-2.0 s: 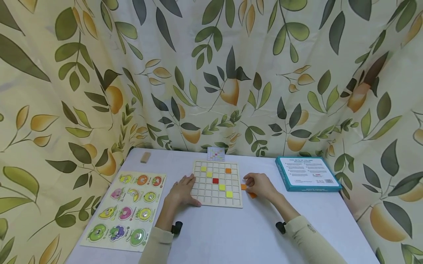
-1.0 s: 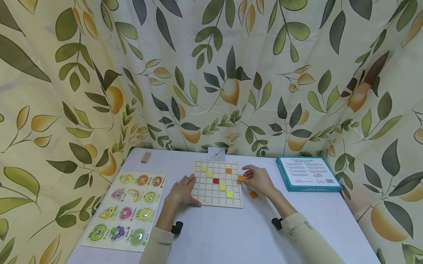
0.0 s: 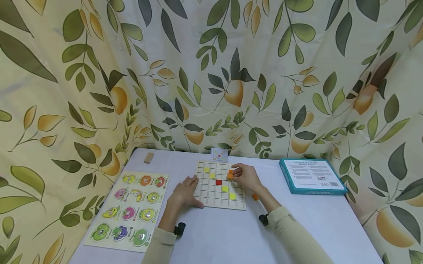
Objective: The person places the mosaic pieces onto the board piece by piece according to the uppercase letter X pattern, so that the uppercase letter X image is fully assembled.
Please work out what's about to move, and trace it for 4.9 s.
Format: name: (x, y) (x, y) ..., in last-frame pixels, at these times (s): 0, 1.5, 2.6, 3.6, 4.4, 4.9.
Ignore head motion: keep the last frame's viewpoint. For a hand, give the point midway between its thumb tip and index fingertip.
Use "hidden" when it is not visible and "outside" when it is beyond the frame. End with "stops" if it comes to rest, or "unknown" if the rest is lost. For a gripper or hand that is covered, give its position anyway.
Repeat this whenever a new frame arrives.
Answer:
orange square mosaic tile: (255, 197) (255, 197) (255, 197) (256, 197) (250, 191) (241, 189)
right hand: (240, 173) (236, 174) (256, 183) (265, 195) (258, 187) (250, 185)

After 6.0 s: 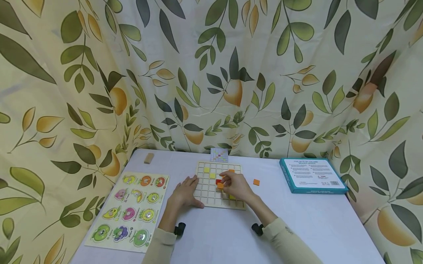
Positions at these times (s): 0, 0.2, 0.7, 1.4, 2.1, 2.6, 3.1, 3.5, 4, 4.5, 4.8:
orange square mosaic tile: (220, 186) (218, 186) (214, 186) stops
orange square mosaic tile: (256, 182) (256, 182) (256, 182) (256, 182) (256, 182) (256, 182) (256, 182) (254, 183) (254, 183) (247, 180) (239, 181)
right hand: (230, 182) (226, 182) (222, 182) (221, 184) (239, 178) (260, 181) (267, 183) (264, 183) (264, 180) (255, 177) (247, 176)

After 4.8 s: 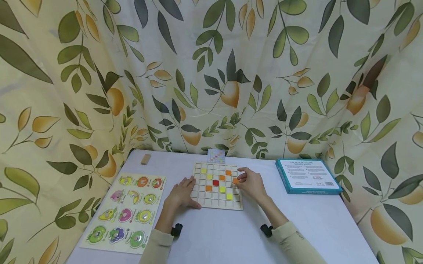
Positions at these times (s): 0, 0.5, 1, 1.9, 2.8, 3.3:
orange square mosaic tile: (236, 181) (224, 183) (216, 187) (203, 192) stops
right hand: (244, 177) (233, 179) (224, 182) (211, 187) (209, 191) (219, 187)

